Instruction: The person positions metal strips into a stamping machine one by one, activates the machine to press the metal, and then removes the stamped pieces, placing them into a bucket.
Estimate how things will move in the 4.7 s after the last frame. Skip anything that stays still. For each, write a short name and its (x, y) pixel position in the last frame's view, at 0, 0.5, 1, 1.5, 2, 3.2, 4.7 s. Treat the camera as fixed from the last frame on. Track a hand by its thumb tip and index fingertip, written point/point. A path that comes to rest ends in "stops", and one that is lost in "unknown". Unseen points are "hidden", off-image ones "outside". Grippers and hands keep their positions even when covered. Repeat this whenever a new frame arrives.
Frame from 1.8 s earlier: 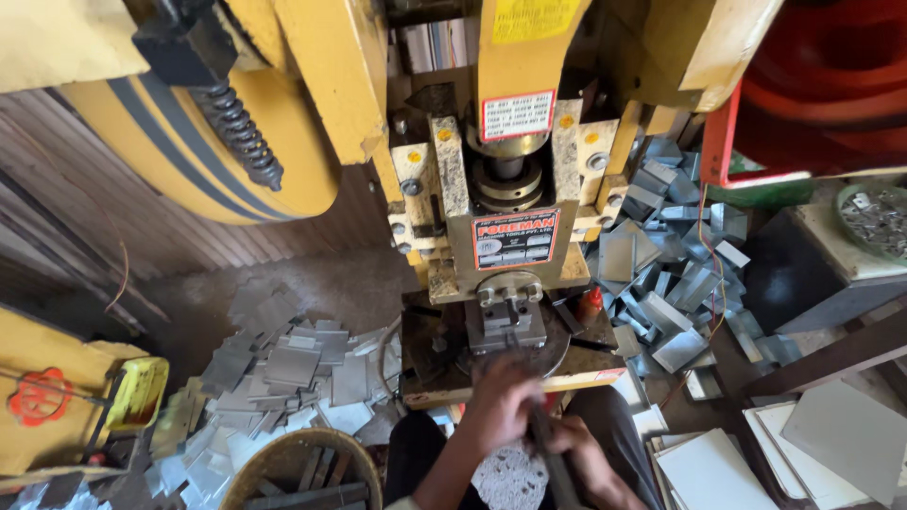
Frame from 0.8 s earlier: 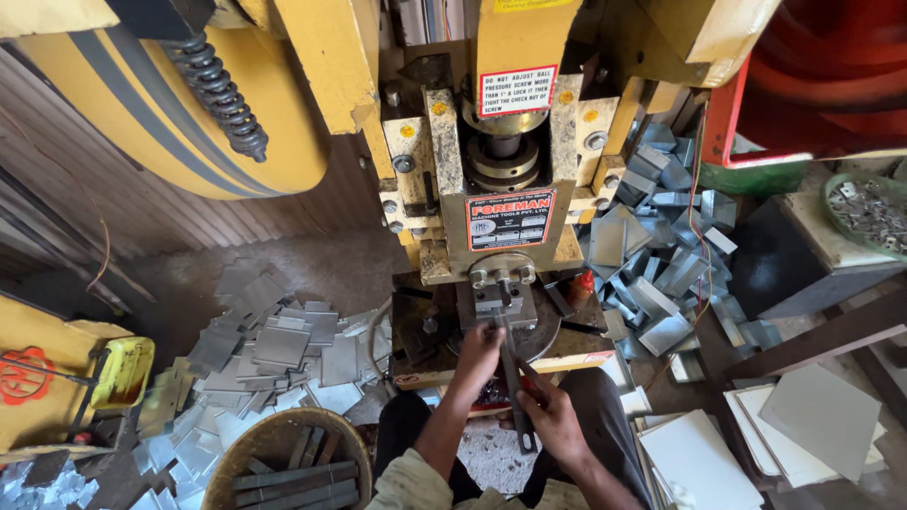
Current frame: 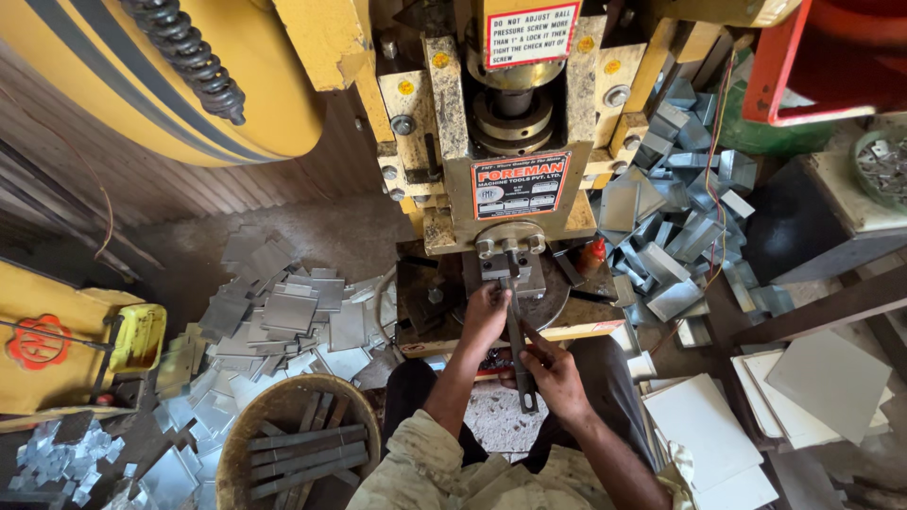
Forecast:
flat metal strip: hidden hidden hidden hidden (312, 481) (522, 342) (524, 354)
left hand: (511, 290)/(514, 294) (512, 290)/(511, 300) (509, 310)/(507, 317) outside (309, 482)/(305, 465) (517, 328)/(516, 321) (513, 297)/(510, 294)
right hand: (524, 355)/(524, 321) (526, 355)/(524, 322) (524, 362)/(519, 336) (504, 400)/(490, 403) (503, 404)/(492, 404) (535, 375)/(529, 359) (527, 362)/(528, 329)

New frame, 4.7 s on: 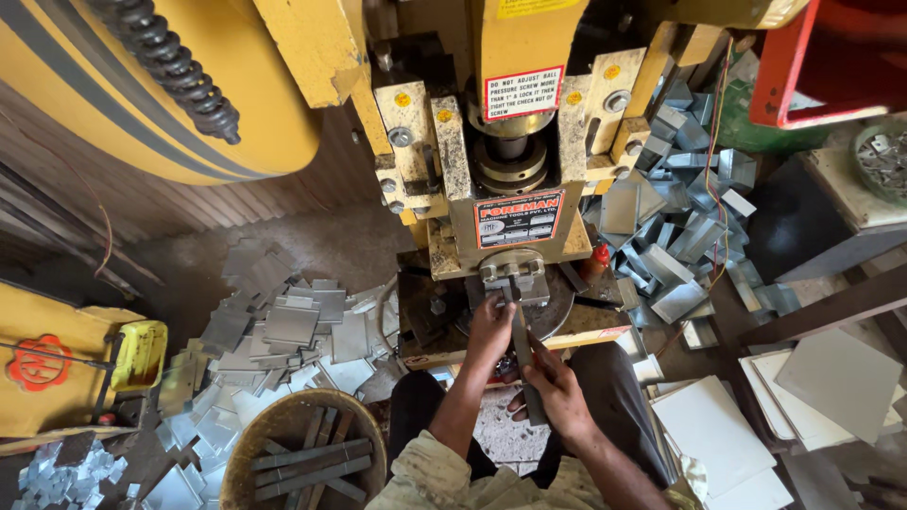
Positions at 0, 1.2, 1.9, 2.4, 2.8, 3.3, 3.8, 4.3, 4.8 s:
flat metal strip: (526, 360) (531, 352) (524, 360) (525, 358) (525, 361) (427, 416) hidden hidden hidden
left hand: (514, 302)/(510, 299) (528, 342)/(525, 341) (511, 304)/(506, 298) (514, 301)/(508, 299) (516, 304)/(518, 301) (429, 427)/(420, 401) (338, 493)/(321, 464) (336, 450)/(328, 424) (356, 367)/(350, 358)
right hand: (529, 368)/(529, 334) (546, 390)/(542, 364) (536, 391)/(532, 352) (539, 388)/(532, 353) (539, 390)/(535, 356) (528, 432)/(516, 419) (499, 427)/(493, 419) (533, 421)/(519, 412) (533, 404)/(521, 394)

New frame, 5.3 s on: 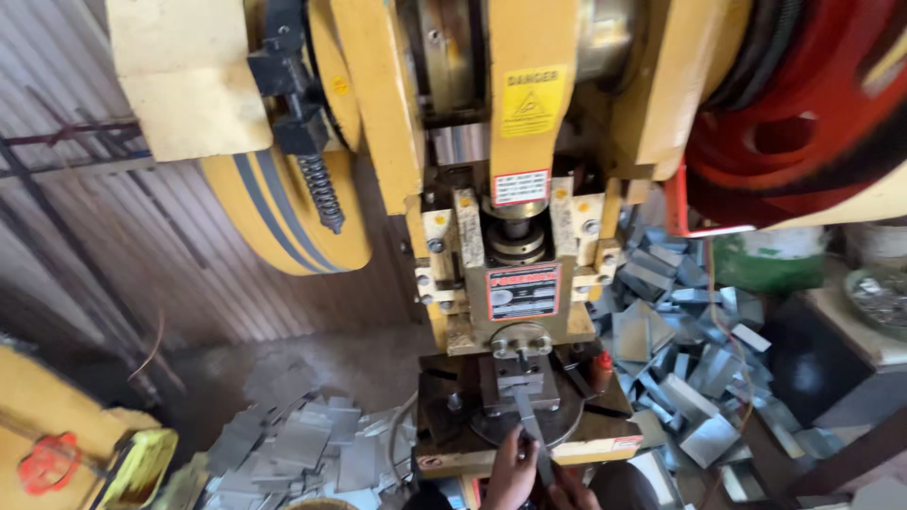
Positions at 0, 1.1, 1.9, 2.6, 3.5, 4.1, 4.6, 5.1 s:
flat metal strip: (539, 448) (535, 460) outside (540, 464) (542, 474) (538, 472) (536, 505) hidden
left hand: (537, 434)/(525, 417) (526, 405)/(525, 407) (542, 466)/(550, 447) (532, 448)/(525, 439) (533, 415)/(527, 409) (528, 410)/(516, 406) (532, 470)/(534, 461) outside
right hand: (545, 463)/(542, 442) (543, 479)/(541, 440) outside/(543, 503) outside/(553, 477) (551, 509)/(548, 466) (548, 501)/(543, 467) outside outside

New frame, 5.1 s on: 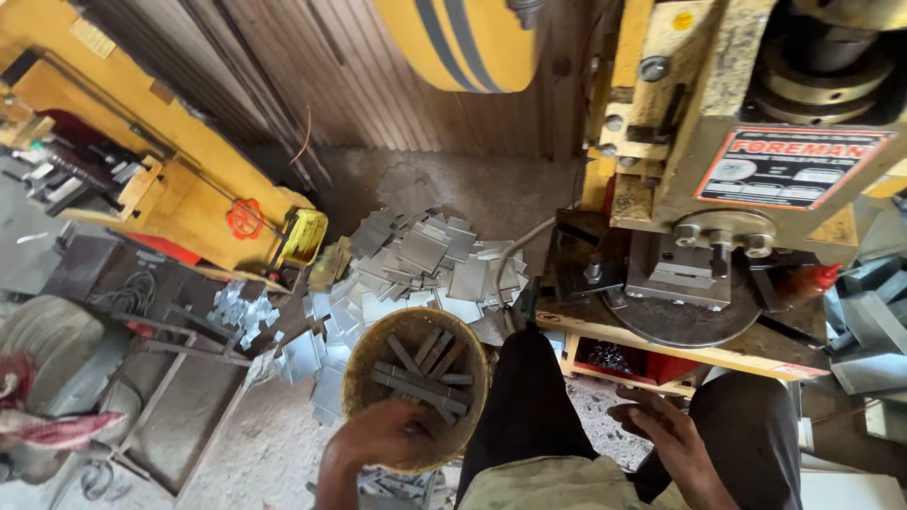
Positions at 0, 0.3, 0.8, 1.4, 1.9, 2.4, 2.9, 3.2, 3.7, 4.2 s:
flat metal strip: hidden hidden hidden (676, 354) (671, 348) (669, 347) (673, 345) (692, 405) (675, 349) (669, 341)
left hand: (425, 446)/(437, 434) (421, 390)/(428, 361) (456, 342)/(459, 322) (679, 327)/(678, 327) (680, 289)/(674, 287) (676, 288)/(674, 284) (684, 284)/(680, 279) (691, 388)/(718, 378) (680, 328)/(666, 328) (679, 286)/(669, 280)
right hand: (637, 409)/(624, 396) (622, 401)/(609, 389) (666, 420)/(653, 403) (678, 397)/(683, 364) (673, 379)/(683, 345) (672, 375)/(678, 343) (675, 373)/(687, 337) (710, 446)/(682, 443) (684, 391)/(679, 363) (674, 380)/(672, 349)

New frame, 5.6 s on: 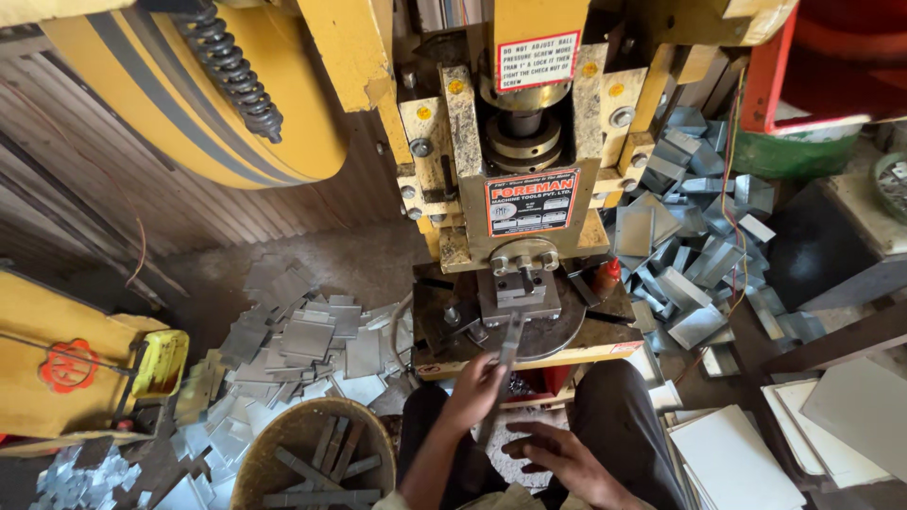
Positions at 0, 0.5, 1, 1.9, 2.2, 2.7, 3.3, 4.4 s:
flat metal strip: (320, 497) (320, 497) outside (543, 380) (545, 372) (537, 376) (540, 375) (547, 377)
left hand: (505, 367)/(506, 360) outside (326, 488)/(333, 499) (537, 373)/(539, 382) (540, 358)/(537, 374) (528, 330)/(519, 316) (531, 329)/(523, 316) (546, 376)/(539, 368)
right hand: (527, 447)/(511, 425) (543, 431)/(528, 424) (560, 444)/(544, 436) (561, 419)/(556, 404) (558, 417)/(549, 401) (546, 412)/(545, 373) (550, 410)/(549, 373) (563, 424)/(559, 393)

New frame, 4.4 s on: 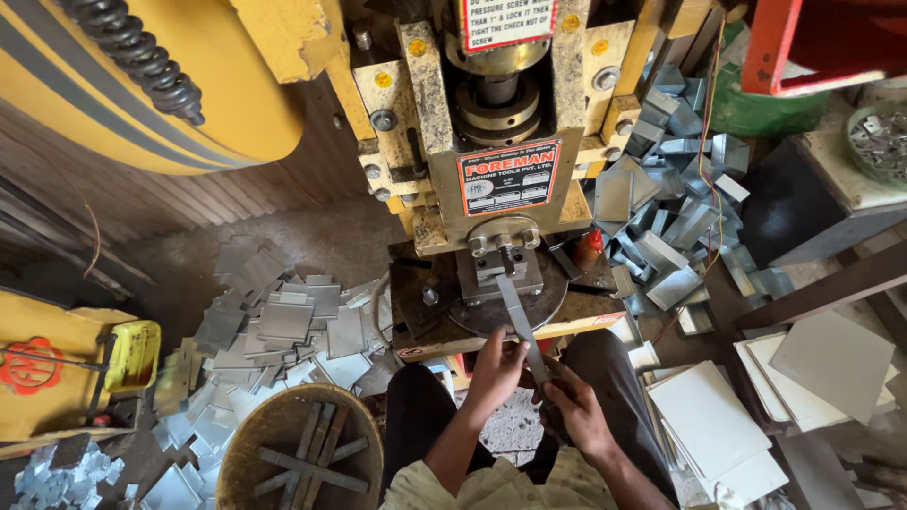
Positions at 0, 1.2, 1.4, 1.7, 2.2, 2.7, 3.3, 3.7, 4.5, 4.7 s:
flat metal strip: (530, 346) (525, 348) (525, 348) (517, 352) outside hidden hidden hidden hidden hidden
flat metal strip: (312, 470) (312, 470) (312, 470) (312, 470) (312, 470) (309, 470) (481, 347) (526, 345) stops
left hand: (530, 342)/(523, 334) (514, 296)/(503, 279) (513, 298)/(503, 285) (513, 329)/(509, 316) outside (329, 445)/(317, 465) (496, 381)/(492, 371) (512, 348)/(512, 334) (510, 294)/(502, 278) (511, 295)/(500, 279)
right hand: (548, 388)/(543, 357) (539, 389)/(532, 352) (540, 387)/(533, 350) (536, 412)/(526, 382) (529, 420)/(513, 412) (512, 434)/(500, 431) (517, 402)/(513, 372) (545, 392)/(542, 370) (534, 387)/(531, 350) (536, 386)/(533, 350)

